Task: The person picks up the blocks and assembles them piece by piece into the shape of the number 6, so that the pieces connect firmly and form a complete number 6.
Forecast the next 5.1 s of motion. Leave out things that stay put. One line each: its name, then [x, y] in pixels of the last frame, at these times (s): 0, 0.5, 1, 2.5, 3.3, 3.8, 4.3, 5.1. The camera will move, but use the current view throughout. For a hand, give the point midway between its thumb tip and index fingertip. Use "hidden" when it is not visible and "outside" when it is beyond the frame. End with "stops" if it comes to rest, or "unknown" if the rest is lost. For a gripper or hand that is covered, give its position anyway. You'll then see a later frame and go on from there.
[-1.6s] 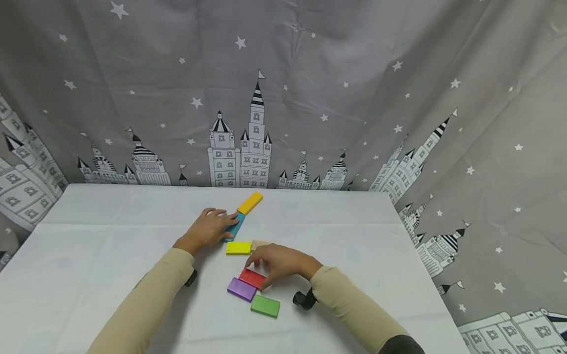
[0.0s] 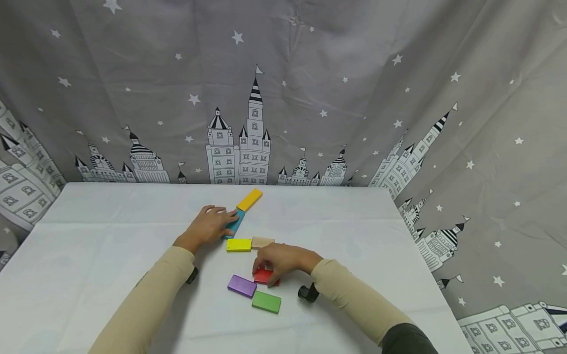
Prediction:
right hand: [250, 280] [255, 280] [257, 280] [228, 285] [224, 290] [226, 288] [229, 285] [231, 283]

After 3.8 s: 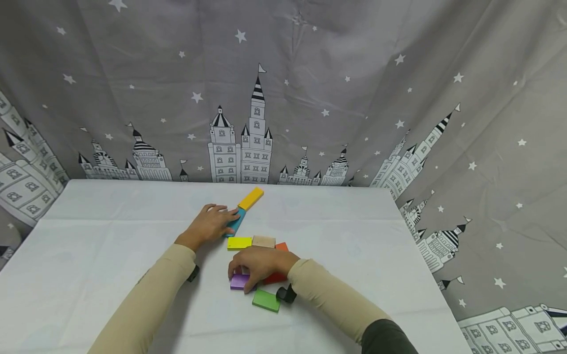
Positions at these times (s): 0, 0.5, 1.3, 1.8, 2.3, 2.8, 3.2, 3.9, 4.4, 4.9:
green block: [266, 301] [266, 301] [266, 301] [266, 301] [266, 301] [266, 300] [258, 290] [238, 269] [225, 268] [221, 271]
right hand: [227, 286] [229, 283] [231, 280] [241, 282] [253, 300] [253, 303] [245, 292] [225, 271] [212, 269] [210, 271]

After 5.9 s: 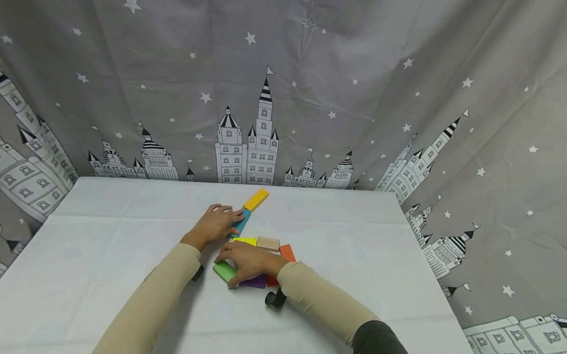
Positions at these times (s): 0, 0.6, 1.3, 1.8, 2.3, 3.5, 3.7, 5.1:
right hand: [212, 274] [212, 275] [223, 266] [231, 267] [239, 268] [241, 279] stops

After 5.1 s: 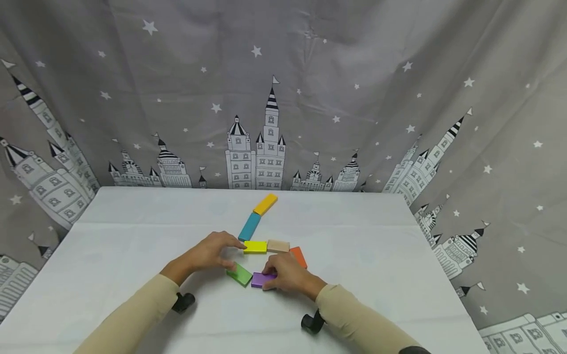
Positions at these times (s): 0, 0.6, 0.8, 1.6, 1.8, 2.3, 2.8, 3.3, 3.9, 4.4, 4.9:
green block: [239, 274] [239, 273] [239, 274] [234, 267] [233, 265] [230, 261] [231, 263] [231, 262] [232, 255] stops
left hand: [231, 258] [230, 275] [230, 274] [225, 268] [224, 266] [226, 262] [224, 266] [223, 264] [225, 256] stops

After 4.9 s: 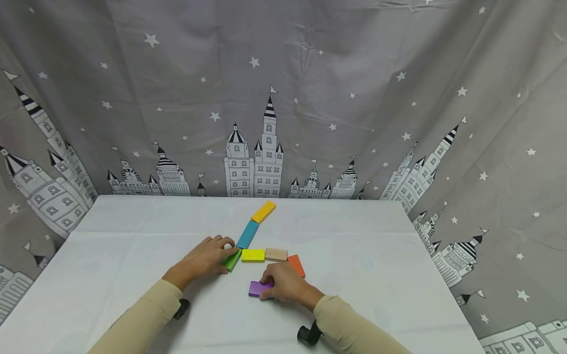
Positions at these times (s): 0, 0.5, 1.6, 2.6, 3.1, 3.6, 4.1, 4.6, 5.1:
purple block: [260, 289] [260, 289] [260, 289] [260, 289] [260, 289] [255, 289] [243, 292] [233, 292] [228, 287]
left hand: [225, 261] [225, 261] [231, 248] stops
right hand: [250, 290] [250, 290] [250, 290] [248, 287] [251, 287] [243, 290] [231, 293] [219, 294] [213, 287]

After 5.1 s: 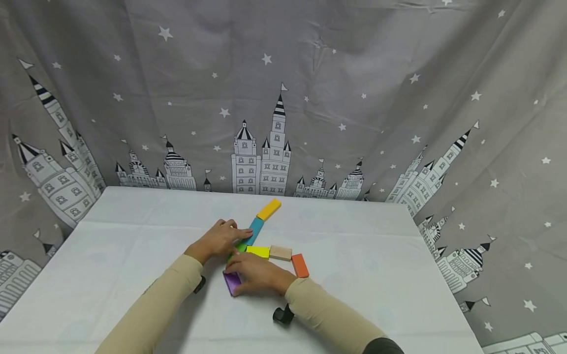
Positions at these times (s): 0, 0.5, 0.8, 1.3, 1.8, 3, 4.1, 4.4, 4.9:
red block: [292, 291] [292, 291] [292, 291] [292, 291] [292, 291] [285, 294] [256, 297] stops
right hand: [218, 282] [216, 281] [215, 281] [228, 278] [257, 274] [266, 290] [236, 296] stops

